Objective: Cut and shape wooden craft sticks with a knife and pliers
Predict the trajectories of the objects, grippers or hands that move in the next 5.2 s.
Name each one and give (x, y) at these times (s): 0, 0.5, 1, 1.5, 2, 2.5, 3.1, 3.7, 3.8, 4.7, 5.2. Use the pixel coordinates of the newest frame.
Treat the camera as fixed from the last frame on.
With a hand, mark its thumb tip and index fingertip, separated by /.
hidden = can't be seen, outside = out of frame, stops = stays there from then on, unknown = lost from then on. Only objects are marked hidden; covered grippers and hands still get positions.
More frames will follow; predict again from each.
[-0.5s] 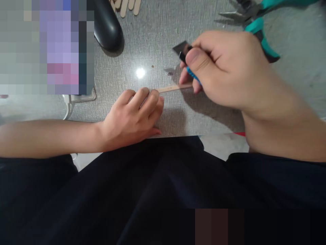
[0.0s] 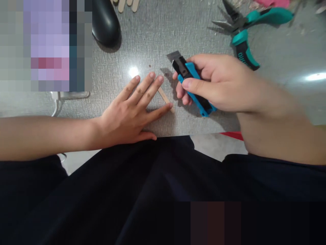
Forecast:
blue and black utility knife: (193, 83) (187, 103) (186, 104) (186, 104) (183, 103) (181, 102) (178, 102) (185, 96) (186, 94) (185, 88) (185, 92)
right hand: (174, 90)/(180, 89) (176, 108)/(178, 108) (176, 108)/(177, 110) (176, 108)/(176, 110) (174, 108)/(173, 109) (175, 109)/(176, 108) (186, 114)/(179, 103) (169, 98)/(185, 107) (170, 97)/(191, 109) (171, 92)/(195, 89) (171, 96)/(194, 90)

